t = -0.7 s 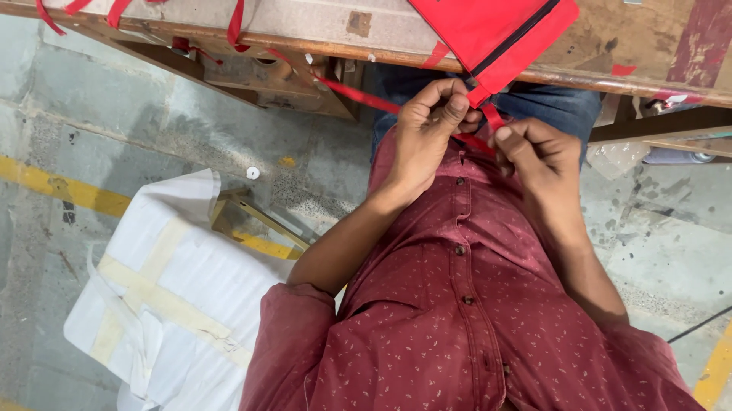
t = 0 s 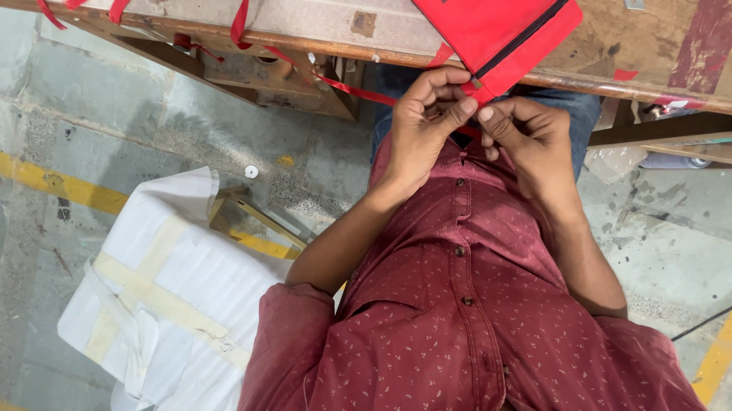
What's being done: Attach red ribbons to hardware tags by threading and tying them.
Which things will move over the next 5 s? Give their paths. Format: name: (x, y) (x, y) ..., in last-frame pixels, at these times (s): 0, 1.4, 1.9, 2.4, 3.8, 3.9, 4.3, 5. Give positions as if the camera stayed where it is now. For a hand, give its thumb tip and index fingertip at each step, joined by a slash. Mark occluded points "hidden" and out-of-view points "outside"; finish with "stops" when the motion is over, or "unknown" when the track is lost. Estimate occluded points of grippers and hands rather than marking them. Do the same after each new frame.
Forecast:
red fabric hardware tag with black stripe: (498, 32) (488, 16) (495, 11) (543, 76) (553, 180) (524, 189) (509, 177) (505, 183)
long red ribbon: (372, 97) (362, 108) (359, 120) (357, 115) (378, 125) (377, 122) (375, 106) (378, 93)
left hand: (473, 102)/(467, 78) (478, 122)/(471, 104) (483, 135)/(499, 125) (511, 140)/(528, 120) (563, 127)/(577, 106) (563, 135)/(574, 111) (548, 122)/(557, 91) (538, 118)/(551, 96)
right hand: (485, 113)/(481, 124) (489, 90)/(488, 88) (530, 68)/(533, 69) (571, 154)/(566, 149) (616, 109)/(603, 94) (604, 101)/(586, 87) (573, 86)/(572, 79) (552, 94)/(539, 87)

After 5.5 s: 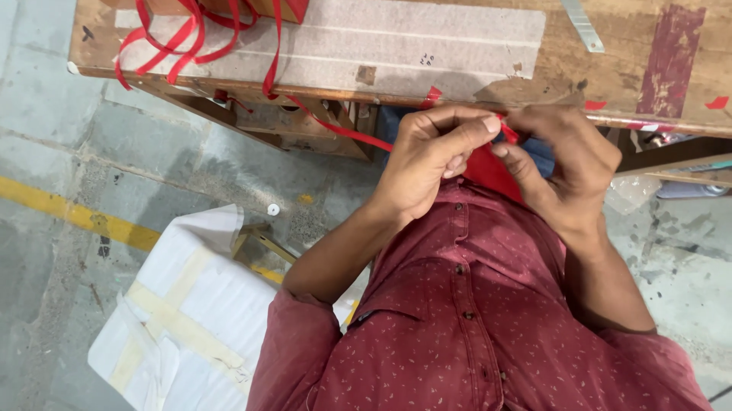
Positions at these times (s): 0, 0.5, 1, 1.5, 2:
red fabric hardware tag with black stripe: (492, 169) (497, 163) (489, 193) (505, 181) (499, 182)
long red ribbon: (364, 137) (356, 139) (370, 138) (377, 119) (375, 123)
left hand: (484, 132)/(497, 121) (460, 125)/(473, 128) (517, 152)/(517, 135) (498, 141)/(510, 114) (490, 135)/(492, 116)
right hand: (497, 145)/(519, 115) (538, 115)/(543, 117) (541, 118)/(527, 117) (522, 117)/(517, 111) (506, 129)/(504, 118)

